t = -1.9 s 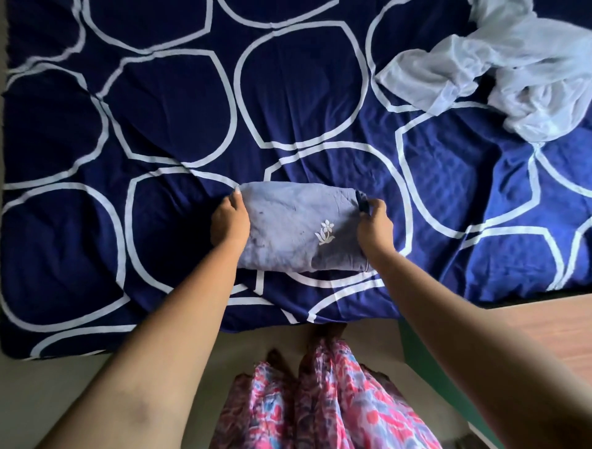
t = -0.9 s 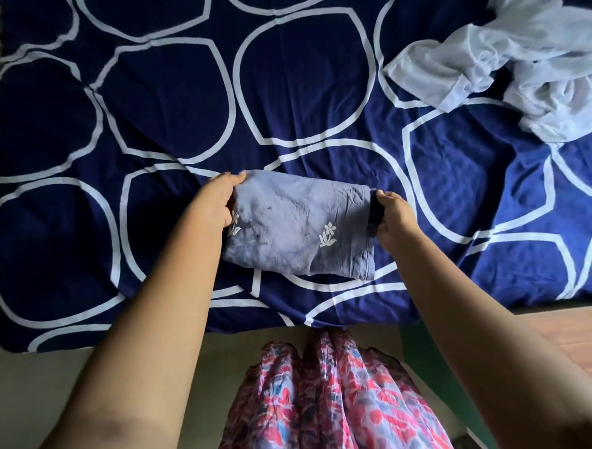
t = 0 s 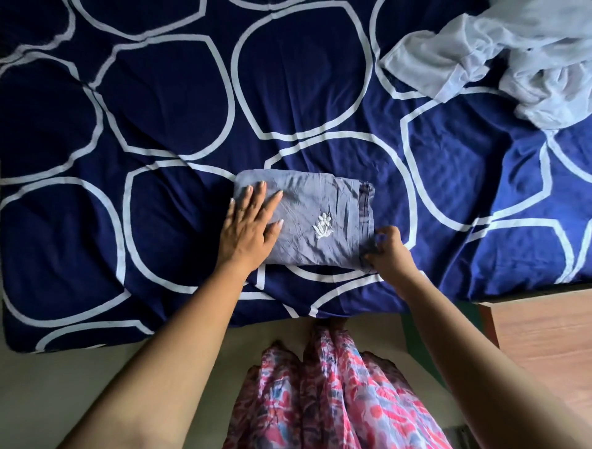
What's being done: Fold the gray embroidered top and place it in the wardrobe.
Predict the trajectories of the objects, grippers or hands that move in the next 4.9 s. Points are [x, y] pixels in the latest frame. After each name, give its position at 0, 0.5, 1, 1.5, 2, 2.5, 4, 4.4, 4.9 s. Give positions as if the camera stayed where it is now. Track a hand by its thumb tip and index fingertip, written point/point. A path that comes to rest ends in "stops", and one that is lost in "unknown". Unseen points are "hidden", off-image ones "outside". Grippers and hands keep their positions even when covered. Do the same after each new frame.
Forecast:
gray embroidered top: [303, 218] [300, 218] [300, 218] [304, 225] [293, 221] [167, 80] hidden hidden hidden
left hand: [277, 221]/[274, 191] [285, 205]/[283, 180] [276, 200]/[267, 175] [260, 220]/[265, 186] [226, 200]/[225, 166] outside unknown
right hand: [369, 252]/[379, 231] [317, 211]/[322, 185] [299, 182]/[314, 156] [299, 209]/[314, 198] [291, 208]/[299, 185] outside unknown

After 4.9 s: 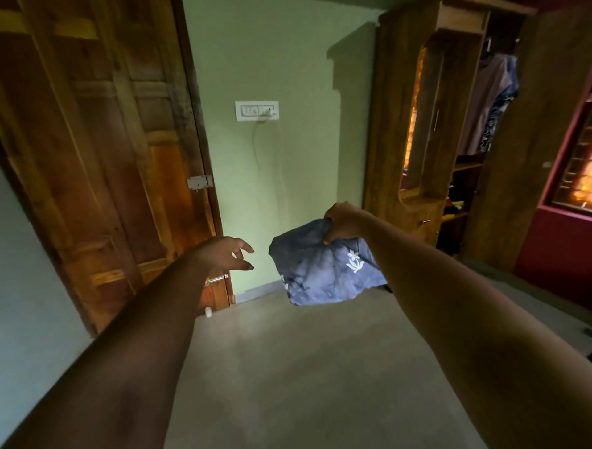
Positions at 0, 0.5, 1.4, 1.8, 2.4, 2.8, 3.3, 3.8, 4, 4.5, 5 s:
gray embroidered top: [326, 264] [361, 217] [494, 195] [519, 182] [507, 161] [486, 146] [464, 130] [438, 145] stops
left hand: [255, 270]/[254, 253] [329, 212]/[330, 206] [471, 190]/[479, 184] [499, 179]/[507, 173] [501, 160]/[501, 160] [475, 145]/[469, 151] unknown
right hand: [324, 243]/[327, 226] [365, 208]/[369, 199] [498, 188]/[501, 186] [522, 175]/[523, 172] [507, 159]/[507, 157] [478, 146]/[477, 145] [451, 130]/[452, 128] [428, 144]/[425, 143] [429, 146]/[426, 146] [436, 146]/[432, 145] [456, 162]/[450, 159]

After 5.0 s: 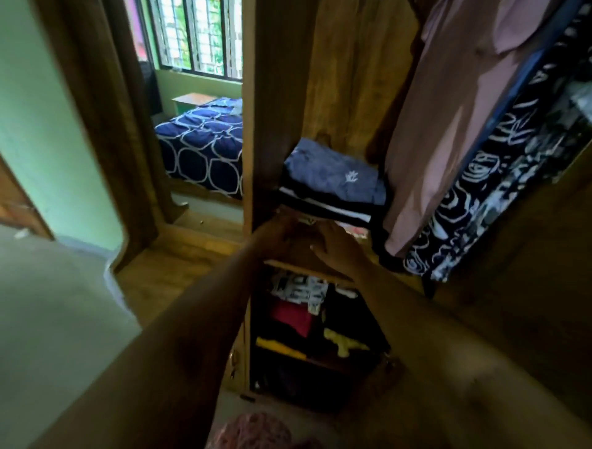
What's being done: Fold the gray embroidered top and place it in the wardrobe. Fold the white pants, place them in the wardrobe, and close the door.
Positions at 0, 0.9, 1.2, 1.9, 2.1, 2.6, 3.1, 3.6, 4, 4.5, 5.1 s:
left hand: [291, 233]/[286, 224] outside outside unknown
right hand: [314, 247]/[319, 227] outside outside outside unknown

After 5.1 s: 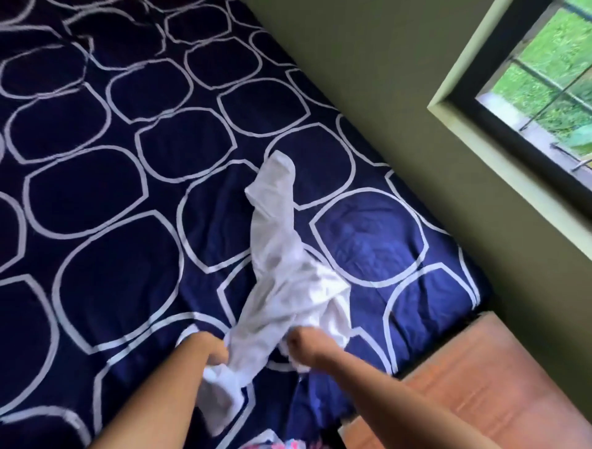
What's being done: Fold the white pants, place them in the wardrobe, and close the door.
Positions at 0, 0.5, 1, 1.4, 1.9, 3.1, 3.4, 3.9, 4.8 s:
white pants: [278, 292] [280, 359] [263, 391] outside hidden hidden hidden hidden hidden
left hand: [219, 360]/[212, 361] [279, 363]/[277, 329] [225, 391]/[214, 386] outside unknown
right hand: [290, 350]/[296, 356] [318, 376]/[331, 370] [266, 363]/[280, 371] unknown

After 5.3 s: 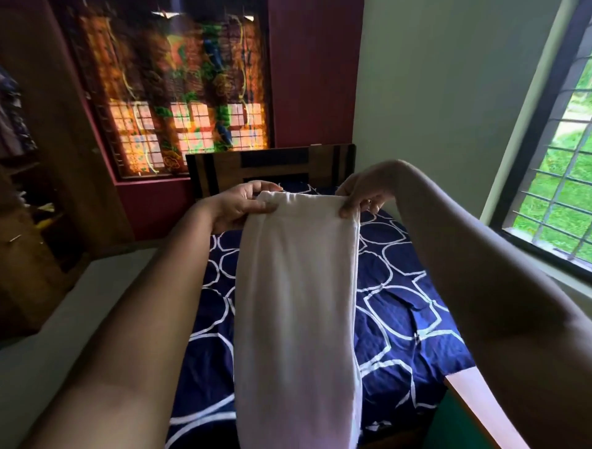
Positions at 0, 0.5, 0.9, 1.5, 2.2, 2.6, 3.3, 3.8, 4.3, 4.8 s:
white pants: [298, 319] [299, 265] [303, 320] [305, 328] [308, 363] [299, 335] [300, 290] [301, 301] [307, 349] [307, 314]
left hand: [277, 206]/[281, 191] [279, 207]/[269, 194] [290, 341]/[283, 329] [298, 411]/[291, 423] outside [267, 402]/[271, 402] [279, 276]/[268, 276] [281, 339]/[279, 345] [276, 393]/[275, 396] [287, 293]/[288, 300]
right hand: [346, 219]/[340, 215] [308, 206]/[306, 192] [319, 337]/[325, 324] [334, 401]/[346, 407] outside [333, 410]/[338, 405] [317, 272]/[330, 265] [330, 340]/[332, 340] [348, 398]/[349, 401] [336, 299]/[340, 300]

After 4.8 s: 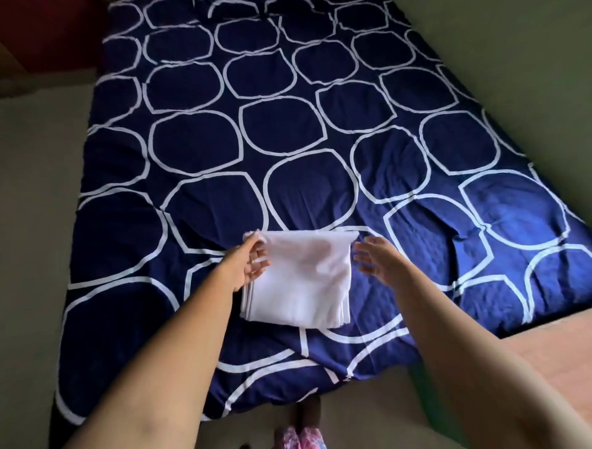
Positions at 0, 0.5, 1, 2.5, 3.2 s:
white pants: [299, 278] [299, 275] [257, 271] outside outside
left hand: [262, 235]/[265, 248] [277, 273]/[263, 279] [214, 271]/[212, 279] outside outside
right hand: [351, 247]/[355, 244] [320, 274]/[331, 283] [281, 256]/[290, 254] outside outside

